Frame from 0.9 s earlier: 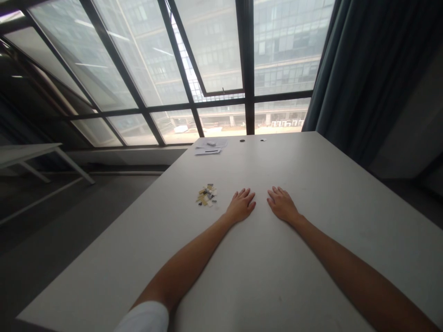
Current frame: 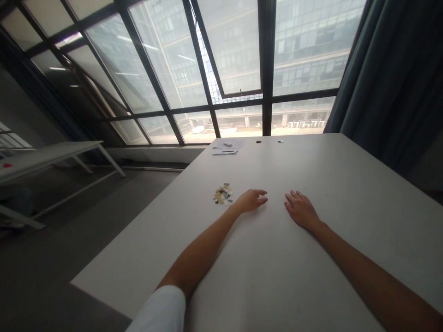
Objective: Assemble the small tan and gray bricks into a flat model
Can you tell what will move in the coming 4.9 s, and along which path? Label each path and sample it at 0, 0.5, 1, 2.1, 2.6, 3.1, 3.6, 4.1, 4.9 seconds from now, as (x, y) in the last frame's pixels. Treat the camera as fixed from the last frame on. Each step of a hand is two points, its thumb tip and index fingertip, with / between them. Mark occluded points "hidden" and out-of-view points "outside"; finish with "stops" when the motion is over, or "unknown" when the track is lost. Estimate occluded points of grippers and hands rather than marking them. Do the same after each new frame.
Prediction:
wide tan brick plate: hidden hidden (219, 199) (276, 214) (284, 214) (288, 212) (288, 212) (288, 210) (292, 206)
left hand: (267, 200)/(268, 194) (233, 196)/(231, 196) (222, 205)/(223, 207) (271, 218)/(269, 213) (282, 219)/(281, 213) (287, 217)/(288, 214) (287, 217)/(288, 214) (285, 218)/(290, 214) (288, 218)/(288, 201)
right hand: (287, 202)/(286, 195) (286, 203)/(286, 195) (286, 203)/(286, 195) (286, 201)/(284, 195) (288, 218)/(285, 218) (291, 216)/(289, 216) (291, 217)/(290, 215) (292, 214)/(289, 213) (292, 212)/(291, 199)

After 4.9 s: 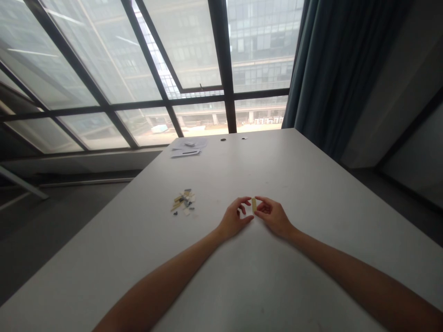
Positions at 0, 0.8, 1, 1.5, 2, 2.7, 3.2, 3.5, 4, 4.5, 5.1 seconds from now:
left hand: (252, 217)/(251, 200) (248, 208)/(246, 202) stops
right hand: (254, 211)/(254, 198) (259, 210)/(253, 207) (258, 209)/(253, 206) (258, 208)/(256, 206) (257, 208)/(254, 207) (259, 207)/(255, 210) (258, 208)/(257, 214) (257, 209)/(255, 201) (257, 209)/(255, 207) (257, 208)/(257, 212) (258, 207)/(258, 210)

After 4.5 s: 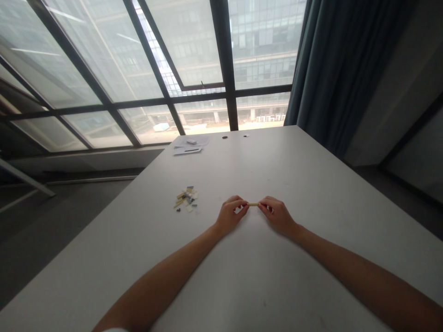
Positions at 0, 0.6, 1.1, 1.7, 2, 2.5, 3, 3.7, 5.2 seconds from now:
wide tan brick plate: (253, 205) (254, 203) (255, 208) (254, 209) (253, 207) (254, 208) (253, 209) (278, 178) (278, 177)
left hand: (249, 206)/(250, 205) (249, 207)/(251, 203) (253, 214)/(253, 211) (254, 215)/(254, 203) (255, 215)/(252, 201) (255, 216)/(252, 202) (255, 216)/(253, 202) (251, 215)/(253, 197) (245, 209)/(250, 196)
right hand: (259, 205)/(258, 209) (259, 204)/(259, 207) (261, 202)/(260, 206) (257, 206)/(255, 204) (253, 215)/(252, 201) (256, 215)/(252, 202) (257, 215)/(252, 203) (279, 181)/(279, 176) (280, 180)/(278, 176)

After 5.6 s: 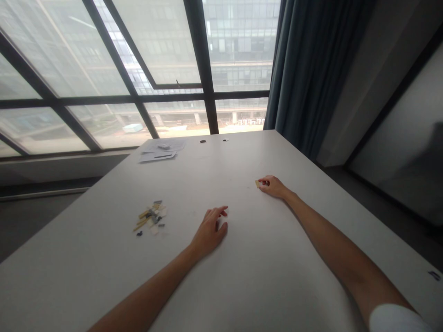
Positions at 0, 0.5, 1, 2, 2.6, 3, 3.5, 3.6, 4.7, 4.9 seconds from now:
left hand: (223, 224)/(228, 209) (224, 224)/(229, 210) (224, 224)/(228, 210) (226, 224)/(228, 208) (226, 224)/(228, 208) (226, 224)/(229, 208) (225, 224)/(231, 211) (222, 223)/(228, 213) (224, 226)/(229, 220) (224, 226)/(229, 220)
right hand: (260, 187)/(258, 183) (263, 182)/(258, 182) (264, 183)/(259, 184) (259, 184)/(255, 184) (259, 185)/(255, 184) (259, 184)/(255, 184) (245, 187)/(241, 188) (235, 201)/(233, 205) (231, 217)/(231, 220) (231, 218)/(231, 220)

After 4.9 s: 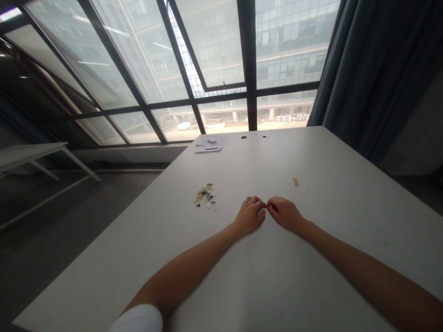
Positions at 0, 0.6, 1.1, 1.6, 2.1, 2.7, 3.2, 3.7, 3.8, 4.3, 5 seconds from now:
narrow tan brick strip: (199, 198) (199, 198) (199, 198) (199, 198) (199, 198) (198, 199) (194, 198) (256, 202) (262, 202) stops
left hand: (263, 212)/(267, 208) (264, 212)/(268, 208) (264, 212)/(268, 208) (245, 199)/(247, 195) (195, 198)/(194, 200) (197, 201)/(196, 203) (193, 199)/(193, 202) (250, 202)/(250, 206) (256, 203)/(256, 206) (260, 204)/(262, 203) (259, 201)/(260, 201)

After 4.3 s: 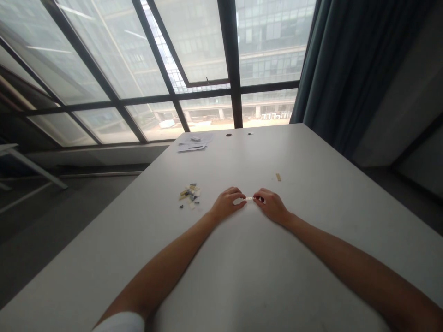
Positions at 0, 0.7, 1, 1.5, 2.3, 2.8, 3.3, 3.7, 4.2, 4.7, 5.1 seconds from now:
right hand: (256, 199)/(254, 201) (256, 198)/(255, 201) (256, 199)/(255, 201) (255, 201)/(254, 202) (254, 203)/(254, 204) (253, 203)/(253, 204) (252, 202)/(252, 203) (252, 202)/(252, 204) (252, 204)/(249, 196) stops

